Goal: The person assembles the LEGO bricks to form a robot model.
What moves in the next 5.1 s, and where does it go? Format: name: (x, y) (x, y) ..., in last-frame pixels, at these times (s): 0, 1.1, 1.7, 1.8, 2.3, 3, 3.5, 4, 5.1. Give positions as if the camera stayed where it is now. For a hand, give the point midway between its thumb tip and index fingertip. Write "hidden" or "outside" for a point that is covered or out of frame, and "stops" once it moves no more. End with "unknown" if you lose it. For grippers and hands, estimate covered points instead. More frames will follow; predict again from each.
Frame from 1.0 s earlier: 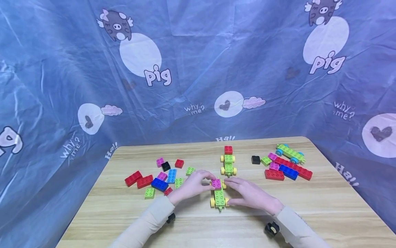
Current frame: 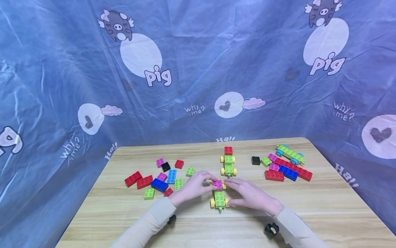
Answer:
long lime green brick: (178, 184) (178, 184) (178, 184) (178, 184) (178, 184) (178, 184) (178, 184) (182, 185) (185, 188)
left hand: (222, 186) (223, 186) (223, 186) (223, 186) (221, 185) (221, 186) (216, 183) (195, 183) (192, 190)

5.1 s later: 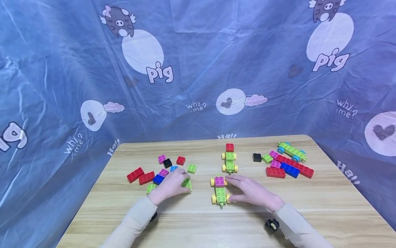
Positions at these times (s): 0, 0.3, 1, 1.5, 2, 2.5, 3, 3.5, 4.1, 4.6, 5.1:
long lime green brick: (187, 184) (187, 184) (188, 185) (193, 185) (202, 182) (212, 179) (217, 179) (219, 180) stops
left hand: (193, 187) (191, 187) (192, 189) (197, 186) (205, 183) (215, 181) (221, 181) (223, 182) stops

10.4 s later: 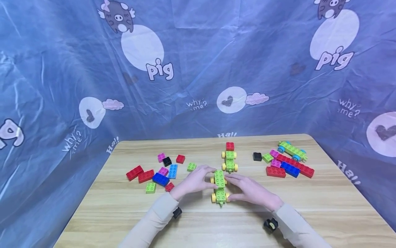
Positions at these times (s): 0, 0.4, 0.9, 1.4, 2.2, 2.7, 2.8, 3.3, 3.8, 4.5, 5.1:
red square brick: (180, 159) (180, 159) (180, 159) (180, 159) (180, 159) (181, 159) (181, 159) (181, 159) (183, 159) (186, 157) (199, 161)
left hand: (222, 180) (221, 179) (220, 179) (220, 179) (204, 168) (185, 160) (185, 159) (186, 161) (185, 160) (189, 158) (201, 163)

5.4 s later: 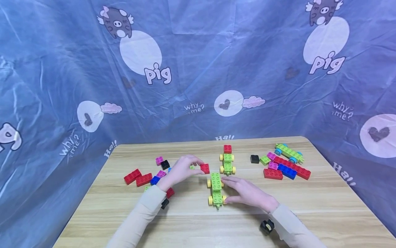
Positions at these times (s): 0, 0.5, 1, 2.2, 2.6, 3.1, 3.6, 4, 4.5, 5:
red square brick: (205, 168) (212, 172) (214, 174) stops
left hand: (208, 170) (216, 174) (218, 175) stops

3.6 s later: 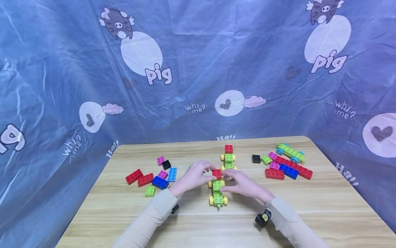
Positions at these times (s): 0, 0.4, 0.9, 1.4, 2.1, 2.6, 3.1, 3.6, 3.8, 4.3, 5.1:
right hand: (224, 184) (223, 184) (223, 184) (223, 184) (223, 184) (223, 183) (223, 183) (223, 183) (224, 183) (225, 183) (228, 193)

